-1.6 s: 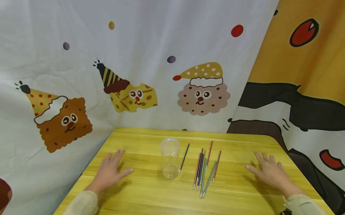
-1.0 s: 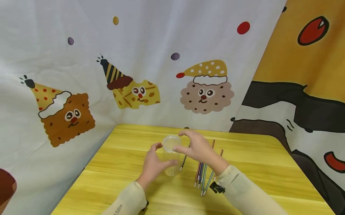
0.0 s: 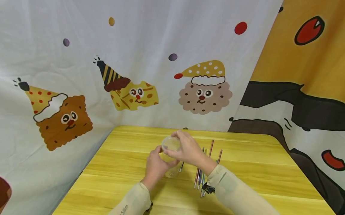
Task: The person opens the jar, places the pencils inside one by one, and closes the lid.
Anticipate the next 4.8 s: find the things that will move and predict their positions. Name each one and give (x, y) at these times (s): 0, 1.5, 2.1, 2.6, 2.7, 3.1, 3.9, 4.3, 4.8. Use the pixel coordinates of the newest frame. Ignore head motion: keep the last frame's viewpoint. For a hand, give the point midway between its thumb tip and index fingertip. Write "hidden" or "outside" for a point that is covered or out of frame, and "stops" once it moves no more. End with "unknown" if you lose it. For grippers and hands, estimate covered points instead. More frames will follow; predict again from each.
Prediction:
clear round plastic lid: (171, 144) (171, 145) (192, 131) (250, 147) (251, 149) (245, 154) stops
right hand: (169, 145) (168, 143) (191, 129) (251, 144) (253, 147) (247, 150) (246, 152) (246, 152) (227, 149)

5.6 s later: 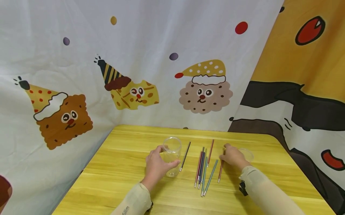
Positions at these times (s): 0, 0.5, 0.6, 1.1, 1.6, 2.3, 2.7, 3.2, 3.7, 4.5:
thin red pencil: (222, 166) (229, 169) (228, 168) (229, 159) (220, 123) (177, 136) (171, 155) (171, 159) (173, 157) (173, 157)
right hand: (224, 152) (225, 153) (225, 154) (224, 148) (226, 112) (181, 124) (172, 142) (169, 148) (196, 139) (217, 159)

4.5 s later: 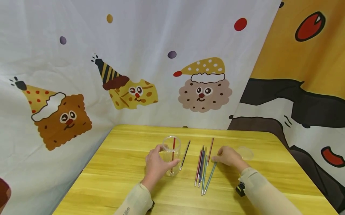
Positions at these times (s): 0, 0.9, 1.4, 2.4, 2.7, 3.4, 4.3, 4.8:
thin teal pencil: (211, 176) (237, 181) (230, 167) (179, 128) (175, 144) (173, 154) (171, 157) (171, 157)
right hand: (217, 158) (224, 164) (220, 149) (185, 115) (177, 127) (172, 140) (171, 144) (170, 144)

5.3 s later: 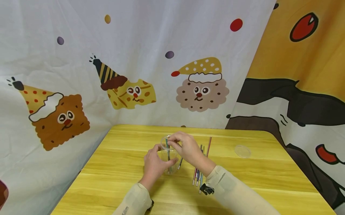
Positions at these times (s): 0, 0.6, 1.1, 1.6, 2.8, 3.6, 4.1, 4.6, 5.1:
thin red pencil: (208, 150) (208, 150) (208, 150) (208, 150) (208, 148) (212, 151) (212, 147) (211, 140) (208, 128)
right hand: (169, 143) (192, 138) (196, 148) (196, 150) (204, 154) (215, 155) (215, 157) (210, 149) (199, 136)

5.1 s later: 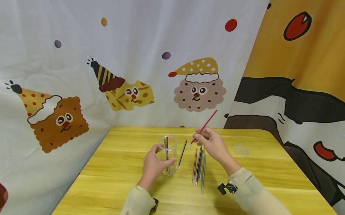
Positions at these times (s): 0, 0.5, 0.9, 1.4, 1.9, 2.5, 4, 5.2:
thin red pencil: (204, 127) (174, 121) (169, 143) (167, 154) (167, 155) (167, 155) (167, 155) hidden
thin teal pencil: (203, 174) (203, 174) (203, 174) (203, 174) (203, 174) (203, 174) (225, 157) (171, 142)
right hand: (196, 135) (168, 131) (166, 137) (167, 139) (204, 167) (207, 182) (218, 150) (171, 130)

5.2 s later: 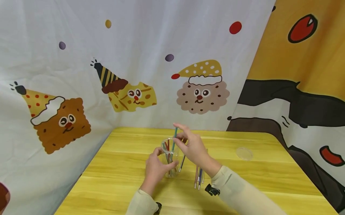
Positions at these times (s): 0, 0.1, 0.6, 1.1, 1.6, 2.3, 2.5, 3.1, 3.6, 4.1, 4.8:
thin teal pencil: (174, 145) (173, 151) (170, 158) (170, 159) (171, 159) (169, 159) hidden hidden hidden hidden hidden
thin yellow pencil: hidden hidden hidden hidden hidden hidden hidden (205, 165) (221, 169) (210, 124) (173, 143)
right hand: (174, 132) (172, 138) (169, 147) (168, 147) (169, 147) (166, 144) (179, 132) (210, 158) (218, 161) (212, 118) (171, 130)

